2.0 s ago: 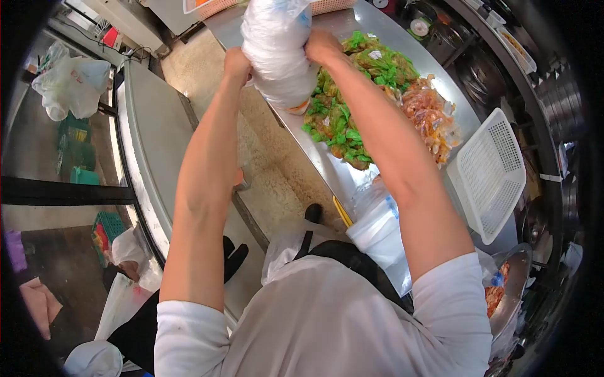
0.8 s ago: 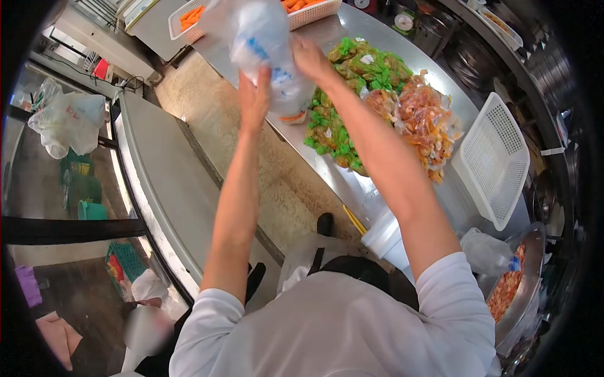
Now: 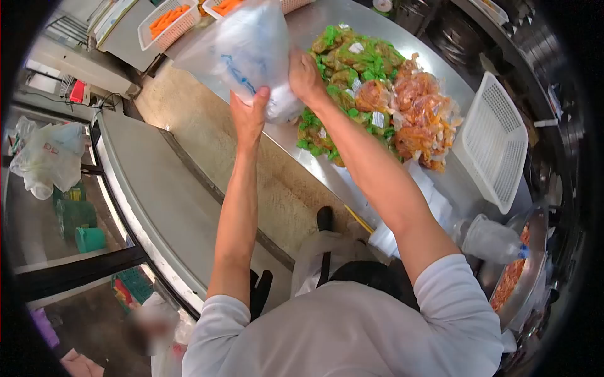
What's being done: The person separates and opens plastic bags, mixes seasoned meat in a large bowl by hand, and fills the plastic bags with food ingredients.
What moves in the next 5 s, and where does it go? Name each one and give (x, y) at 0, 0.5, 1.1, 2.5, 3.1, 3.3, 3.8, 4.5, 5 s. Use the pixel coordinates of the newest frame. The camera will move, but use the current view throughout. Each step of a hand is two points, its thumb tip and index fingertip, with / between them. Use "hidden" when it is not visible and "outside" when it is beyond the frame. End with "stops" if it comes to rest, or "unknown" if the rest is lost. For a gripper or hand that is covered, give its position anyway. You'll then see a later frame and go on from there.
tall stack of nested plastic bags: (255, 64) (259, 57) (296, 85) stops
clear plastic bag with blue print: hidden hidden (419, 210) (500, 245) (495, 237) (495, 237) hidden hidden hidden
clear plastic bag with blue print: hidden hidden hidden hidden (433, 236) (446, 247) (528, 300) stops
clear plastic bag with blue print: hidden hidden hidden hidden hidden hidden hidden (434, 234) (501, 295)
left hand: (268, 89)/(246, 74) (275, 90)/(239, 72) (409, 214)/(409, 211) (498, 235)/(503, 228) (442, 237)/(434, 235) (449, 257)/(443, 257) (525, 278)/(530, 271) (436, 231)/(431, 230) (513, 285)/(509, 283)
right hand: (288, 48)/(277, 47) (290, 65)/(285, 49) (418, 240)/(416, 230) (506, 266)/(507, 262) (444, 254)/(445, 252) (442, 265)/(443, 264) (526, 337)/(530, 331) (445, 259)/(447, 253) (504, 283)/(503, 283)

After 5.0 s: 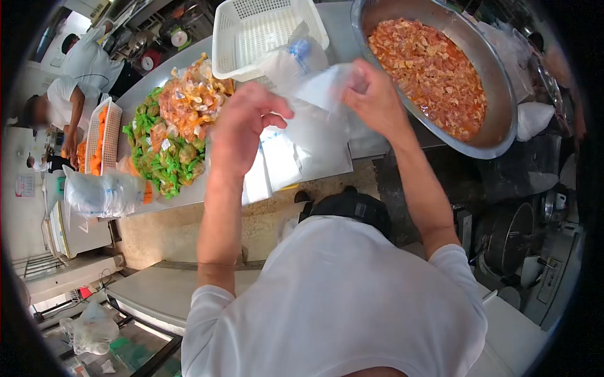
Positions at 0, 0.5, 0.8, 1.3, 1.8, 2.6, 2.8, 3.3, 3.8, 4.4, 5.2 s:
clear plastic bag with blue print: (319, 108) (316, 129) (316, 55) (297, 72) (297, 72) (297, 72) hidden hidden hidden hidden hidden
clear plastic bag with blue print: hidden hidden hidden (272, 148) (277, 151) (325, 123) (266, 44) (304, 78) (304, 78) hidden hidden
clear plastic bag with blue print: hidden hidden hidden hidden hidden hidden hidden hidden (283, 155) (318, 53) (305, 76)
left hand: (261, 95)/(269, 99) (282, 111)/(293, 116) (268, 55)/(252, 51) (273, 138)/(266, 140) (281, 142)/(284, 147) (276, 138)/(287, 141) (263, 66)/(257, 52) (277, 112)/(278, 117) (280, 142)/(280, 146) (283, 49)/(263, 62) (274, 145)/(272, 148)
right hand: (329, 92)/(338, 91) (337, 120)/(360, 127) (354, 79)/(380, 73) (351, 105)/(346, 97) (284, 157)/(295, 151) (361, 81)/(380, 93) (337, 105)/(358, 96) (348, 92)/(343, 83) (288, 155)/(295, 153) (363, 65)/(372, 44) (298, 150)/(302, 146)

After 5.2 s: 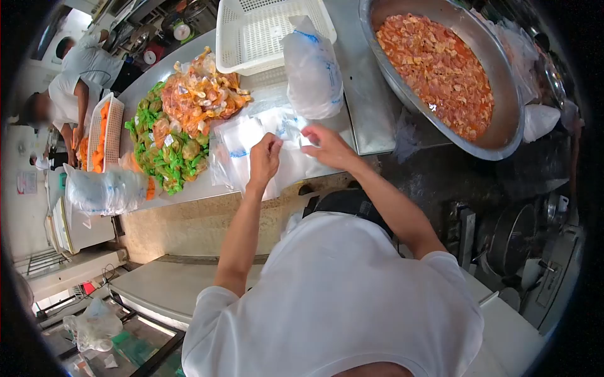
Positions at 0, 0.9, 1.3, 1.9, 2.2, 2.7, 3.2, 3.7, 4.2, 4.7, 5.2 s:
clear plastic bag with blue print: (285, 146) (280, 41) (319, 64) (319, 64) (319, 64) hidden hidden hidden hidden hidden hidden
clear plastic bag with blue print: hidden hidden (280, 147) (295, 164) (370, 106) (311, 72) (311, 65) (311, 65) (311, 65) hidden hidden
clear plastic bag with blue print: hidden hidden hidden hidden hidden hidden (285, 149) (323, 140) (358, 115) (307, 75) (310, 71)
left hand: (280, 142)/(277, 144) (280, 66)/(281, 41) (279, 134)/(269, 137) (285, 144)/(288, 146) (298, 122)/(299, 140) (299, 98)/(292, 92) (281, 142)/(279, 145) (306, 132)/(308, 134) (306, 129)/(308, 149) (296, 106)/(290, 103) (280, 140)/(277, 144)
right hand: (304, 147)/(308, 143) (344, 66)/(344, 59) (358, 102)/(352, 95) (298, 158)/(309, 154) (397, 62)/(408, 61) (345, 104)/(339, 98) (292, 153)/(295, 144) (327, 133)/(347, 132) (398, 87)/(413, 90) (345, 97)/(338, 90) (300, 148)/(304, 143)

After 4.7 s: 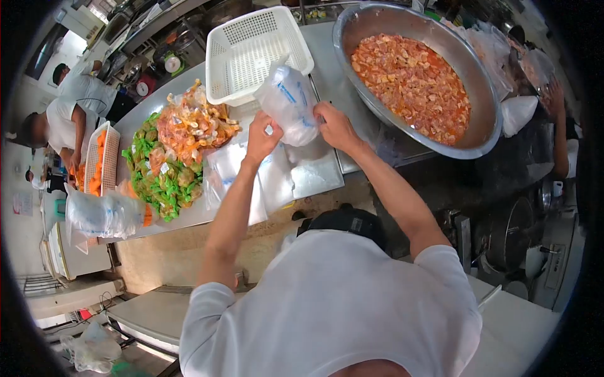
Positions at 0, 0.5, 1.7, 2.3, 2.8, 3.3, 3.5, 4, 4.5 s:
clear plastic bag with blue print: hidden (274, 171) (284, 104) (282, 94) (282, 94) (282, 94) (282, 94) hidden hidden
clear plastic bag with blue print: hidden hidden hidden (282, 173) (286, 169) (303, 171) (295, 163) (263, 67) (291, 96)
left hand: (280, 131)/(275, 129) (268, 164)/(265, 168) (264, 132)/(272, 132) (276, 176)/(277, 169) (288, 169)/(295, 172) (291, 176)/(293, 180) (300, 165)/(306, 166) (269, 86)/(262, 82) (264, 169)/(258, 172)
right hand: (323, 119)/(317, 113) (286, 170)/(290, 164) (325, 116)/(322, 113) (309, 164)/(309, 167) (304, 175)/(310, 180) (321, 167)/(329, 167) (307, 176)/(320, 175) (312, 89)/(313, 85) (330, 136)/(325, 132)

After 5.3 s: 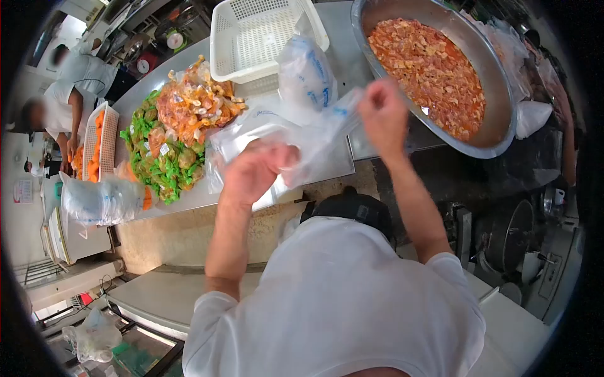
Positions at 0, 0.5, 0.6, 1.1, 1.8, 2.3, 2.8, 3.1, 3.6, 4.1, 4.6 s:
flat stack of plastic bags: (247, 151) (247, 151) (247, 151) (247, 151) (247, 151) (247, 151) (247, 151) (247, 151) (247, 151) (252, 161) (246, 164)
clear plastic bag with blue print: (316, 137) (300, 82) (301, 80) (301, 78) hidden hidden hidden hidden hidden hidden hidden
clear plastic bag with blue print: hidden hidden hidden (290, 164) (286, 34) (307, 72) (307, 72) (307, 72) hidden hidden hidden
clear plastic bag with blue print: hidden hidden hidden hidden hidden (276, 154) (284, 165) (315, 130) (299, 76) (302, 72) (302, 72)
left hand: (273, 143)/(282, 156) (291, 112)/(286, 107) (293, 109)/(283, 107) (291, 153)/(288, 156) (272, 52)/(260, 45) (280, 137)/(271, 137) (284, 151)/(284, 155) (266, 145)/(282, 152) (286, 102)/(285, 97) (240, 137)/(230, 141) (216, 176)/(213, 176)
right hand: (354, 95)/(365, 98) (339, 97)/(333, 95) (344, 100)/(337, 95) (299, 167)/(305, 166) (346, 79)/(354, 73) (358, 98)/(353, 88) (288, 163)/(299, 159) (348, 98)/(361, 105) (338, 94)/(338, 90) (354, 98)/(356, 91) (305, 171)/(297, 164)

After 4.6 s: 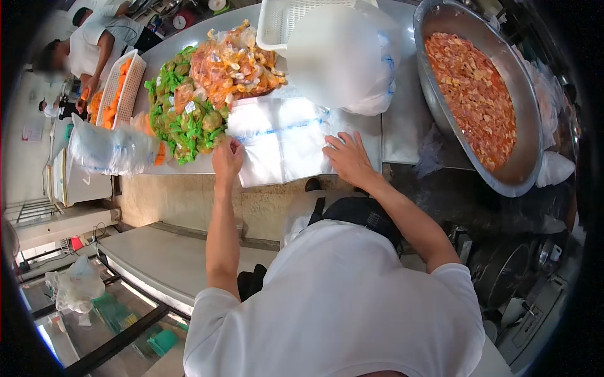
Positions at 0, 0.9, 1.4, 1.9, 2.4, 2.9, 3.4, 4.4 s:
flat stack of plastic bags: (280, 141) (303, 150) stops
clear plastic bag with blue print: hidden (314, 138) (394, 45) (366, 72) (373, 63) (373, 63) hidden hidden
clear plastic bag with blue print: hidden hidden hidden hidden (302, 135) (326, 129) (378, 25) (370, 64)
left hand: (240, 146)/(236, 145) (320, 149)/(313, 143) (376, 33)/(355, 19) (347, 92)/(340, 80) (299, 137)/(293, 138) (300, 122)/(311, 124) (358, 45)/(356, 35) (305, 135)/(298, 139)
right hand: (334, 161)/(328, 152) (320, 155)/(331, 155) (431, 95)/(447, 89) (389, 117)/(386, 111) (364, 136)/(361, 131) (343, 140)/(358, 146) (418, 74)/(417, 65) (331, 141)/(334, 138)

